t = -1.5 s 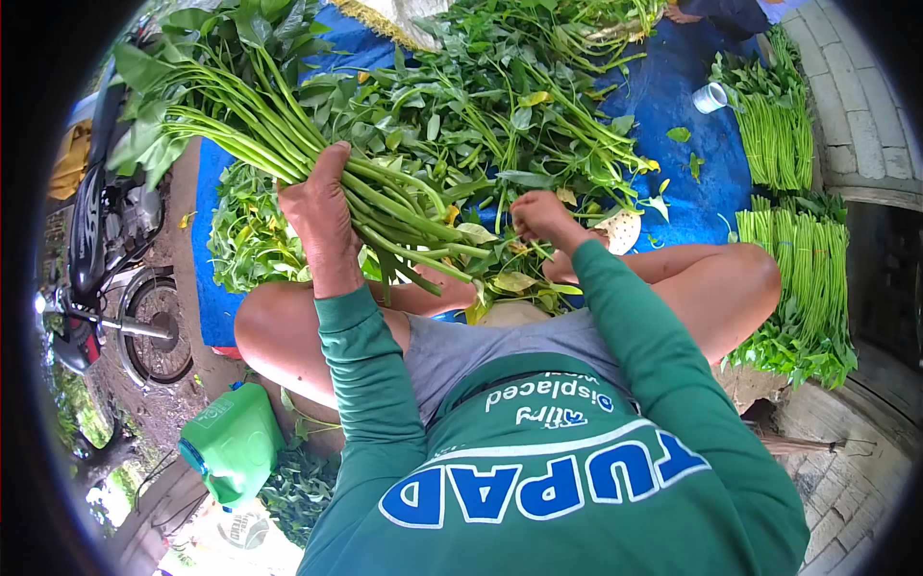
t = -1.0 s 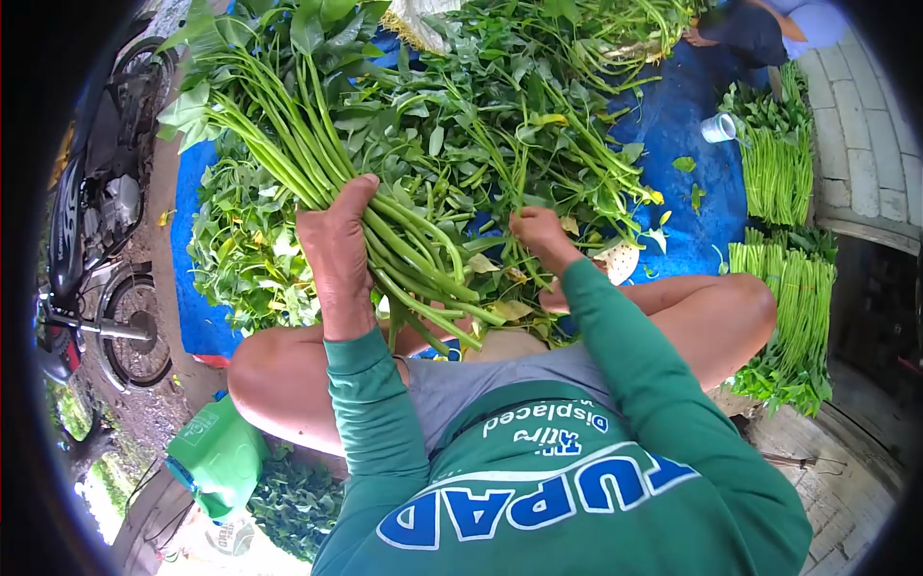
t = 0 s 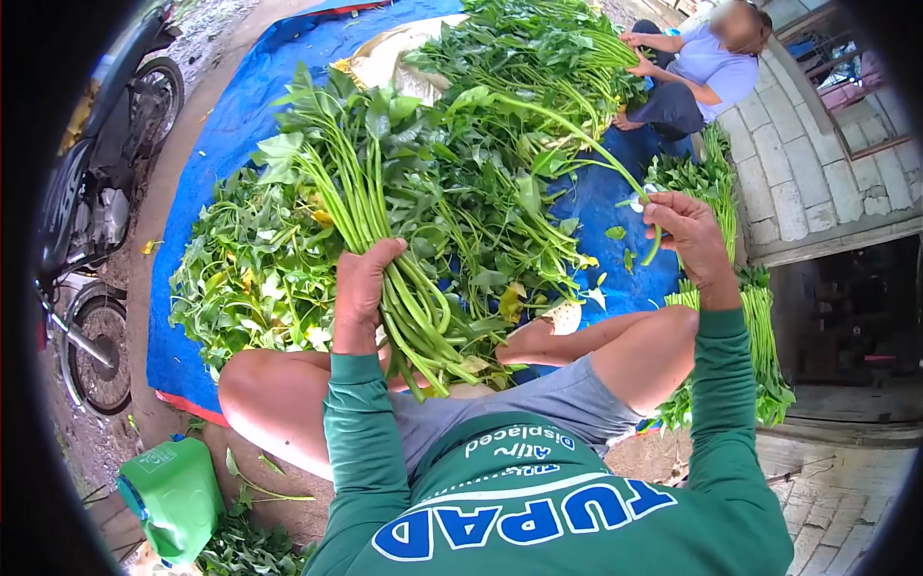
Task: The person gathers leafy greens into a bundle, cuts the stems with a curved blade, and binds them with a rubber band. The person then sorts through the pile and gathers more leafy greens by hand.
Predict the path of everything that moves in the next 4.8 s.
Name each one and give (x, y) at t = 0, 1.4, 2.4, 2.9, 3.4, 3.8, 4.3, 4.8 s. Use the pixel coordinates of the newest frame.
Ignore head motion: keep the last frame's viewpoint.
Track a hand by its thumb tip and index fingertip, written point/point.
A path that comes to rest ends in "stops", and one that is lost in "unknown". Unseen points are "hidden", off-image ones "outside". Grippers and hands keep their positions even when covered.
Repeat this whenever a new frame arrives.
bundle of leafy green stalks: (361, 223) (437, 215) (561, 80) (580, 32) outside (635, 196) (551, 317) (532, 341)
left hand: (399, 242)/(399, 245) (450, 256)/(442, 245) (484, 86)/(478, 64) (553, 46)/(515, 37) (477, 24)/(454, 13) (552, 180)/(574, 147) (506, 329)/(524, 299) (511, 366)/(497, 324)
right hand: (650, 208)/(644, 203) (459, 322)/(463, 285) (605, 307)/(594, 281) (418, 156)/(426, 156) (357, 384)/(344, 355) (699, 160)/(674, 134) (544, 327)/(566, 291) (545, 358)/(551, 348)

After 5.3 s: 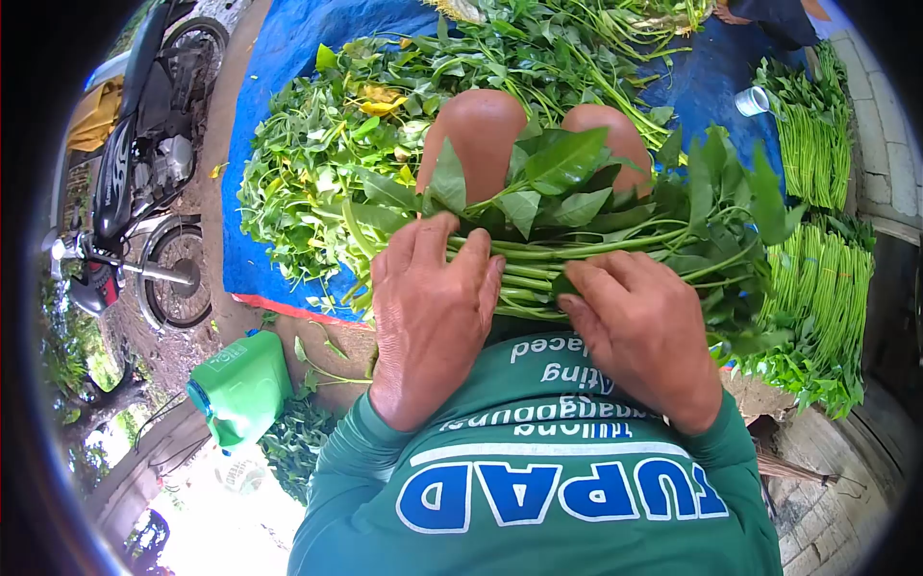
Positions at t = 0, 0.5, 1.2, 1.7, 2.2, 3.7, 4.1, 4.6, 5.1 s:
bundle of leafy green stalks: (555, 259) (522, 270) (529, 280) (540, 276) (544, 264) (608, 290) (602, 292) (602, 303) (652, 284)
left hand: (492, 266)/(481, 235) (454, 258)/(415, 233) (450, 255)/(395, 227) (495, 277)/(497, 255) (487, 299)/(494, 247) (584, 271)/(573, 262) (584, 253)/(595, 254) (581, 269)/(590, 266) (578, 262)/(582, 269)
right hand: (580, 309)/(584, 283) (559, 241)/(556, 234) (572, 263)/(577, 246) (592, 266)/(592, 238) (541, 271)/(527, 233) (641, 202)/(642, 183) (611, 355)/(615, 286) (608, 360)/(615, 327) (582, 328)/(593, 331)

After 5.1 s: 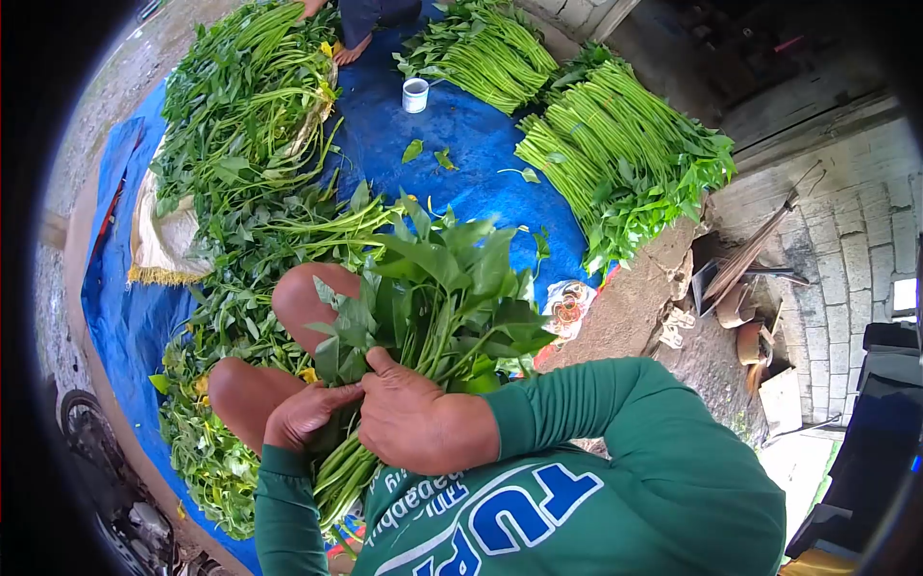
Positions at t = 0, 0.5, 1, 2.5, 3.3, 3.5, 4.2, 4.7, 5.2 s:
bundle of leafy green stalks: (411, 353) (397, 365) (310, 376) (332, 395) (313, 426) (327, 416) (353, 394) (369, 389) (367, 391)
left hand: (355, 397)/(370, 393) (347, 412)/(372, 392) (287, 381)/(286, 359) (328, 425)/(299, 381) (304, 465)/(271, 415) (312, 421)/(282, 376) (335, 441)/(316, 399) (367, 452)/(331, 405) (375, 450)/(347, 409)
right hand: (385, 439)/(398, 430) (387, 430)/(394, 421) (324, 414)/(292, 393) (362, 387)/(292, 365) (330, 403)/(304, 385) (332, 403)/(305, 385) (374, 358)/(337, 352) (417, 340)/(375, 337) (323, 338)/(282, 282)

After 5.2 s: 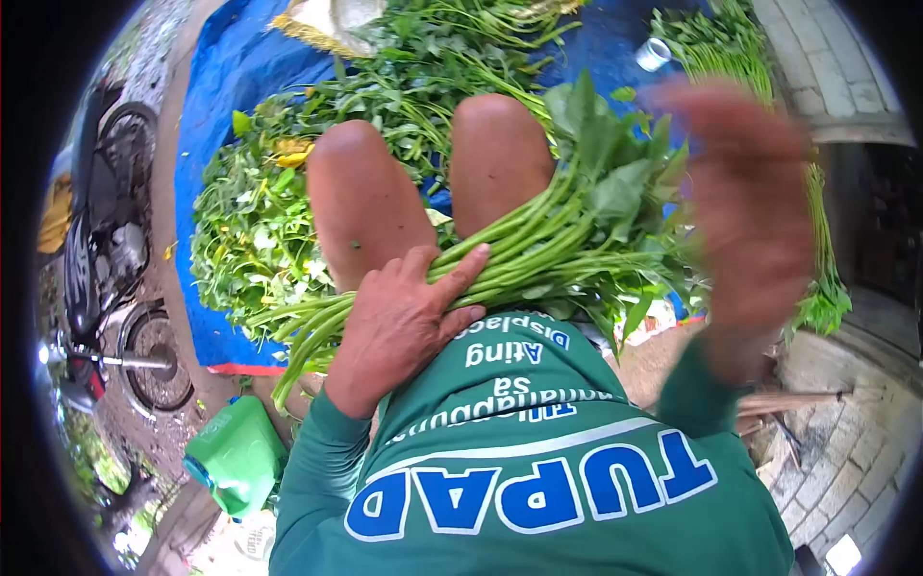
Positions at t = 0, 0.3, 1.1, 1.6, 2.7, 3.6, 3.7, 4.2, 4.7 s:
bundle of leafy green stalks: (519, 252) (450, 285) (478, 243) (414, 202) (454, 309) (434, 285) (440, 283) (453, 290) (452, 250)
left hand: (478, 313)/(481, 254) (372, 372)/(346, 315) (334, 276)/(343, 208) (402, 325)/(363, 247) (518, 281)/(513, 238) (510, 284)/(492, 201) (511, 291)/(496, 224) (514, 278)/(505, 232) (479, 268)/(505, 212)
right hand: (643, 172)/(662, 94) (396, 357)/(386, 286) (406, 263)/(395, 225) (401, 237)/(384, 158) (596, 272)/(592, 246) (549, 200)/(580, 204) (574, 152)/(596, 151) (549, 224)/(519, 190) (473, 183)/(468, 122)

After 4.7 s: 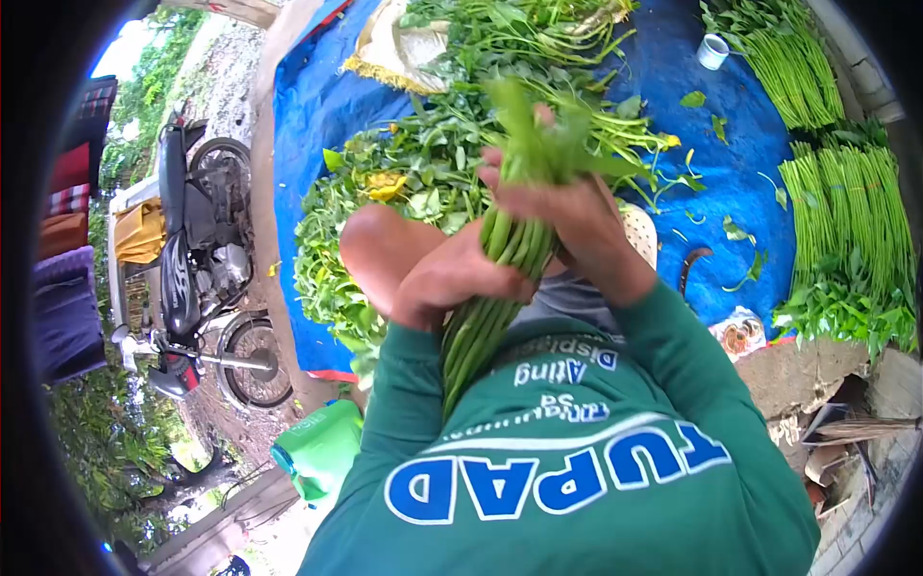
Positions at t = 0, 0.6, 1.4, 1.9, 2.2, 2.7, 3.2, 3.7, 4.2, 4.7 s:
bundle of leafy green stalks: (498, 281) (451, 272) (354, 298) (354, 338) (353, 323) (367, 307) (372, 302) (403, 295) (415, 287) (319, 337)
left hand: (521, 295)/(550, 243) (494, 265)/(495, 223) (388, 267)/(394, 218) (338, 301)/(371, 239) (345, 291)/(379, 224) (359, 291)/(381, 219) (376, 276)/(397, 212) (420, 261)/(437, 213) (428, 286)/(467, 217) (349, 320)/(343, 247)
right hand: (507, 222)/(504, 165) (475, 186)/(448, 89) (282, 182)/(299, 113) (356, 253)/(350, 236) (371, 218)/(370, 205) (351, 195)/(361, 144) (344, 173)/(349, 149) (360, 126)/(381, 92) (360, 176)/(362, 86) (374, 123)/(391, 70)

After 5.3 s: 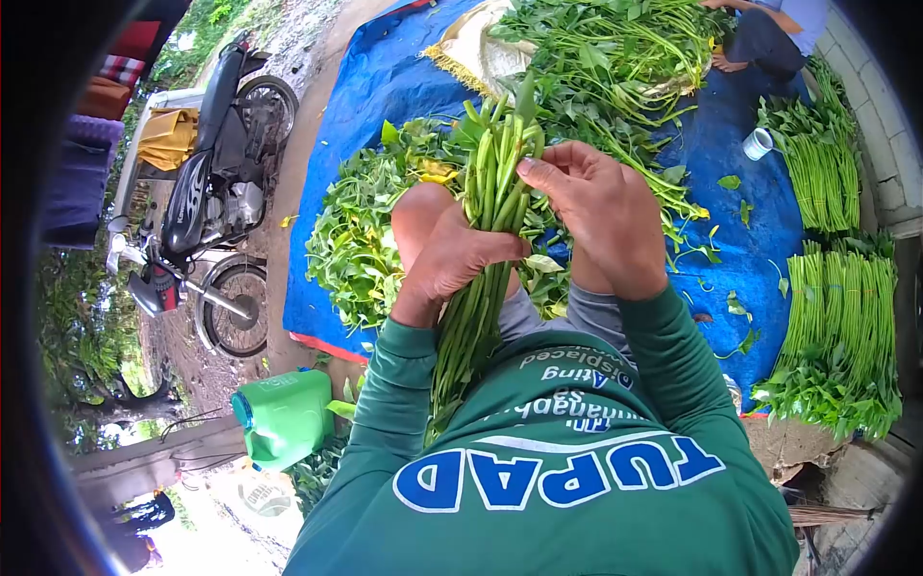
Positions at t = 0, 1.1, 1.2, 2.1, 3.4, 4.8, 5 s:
bundle of leafy green stalks: (479, 281) (454, 260) (469, 269) (230, 268) (436, 312) (396, 322) (461, 305)
curved sickle blade: (701, 317) hidden hidden (690, 323) (571, 157) (710, 246) (694, 331)
left hand: (522, 247)/(520, 218) (500, 246)/(503, 205) (508, 246)/(517, 218) (144, 227)/(152, 198) (471, 302)/(484, 261) (410, 316)/(438, 281) (478, 303)/(510, 271)
right hand: (527, 161)/(535, 166) (496, 182)/(512, 129) (467, 171)/(483, 118) (690, 298)/(695, 300) (640, 264)/(629, 230) (687, 305)/(694, 306) (669, 364)/(676, 369)

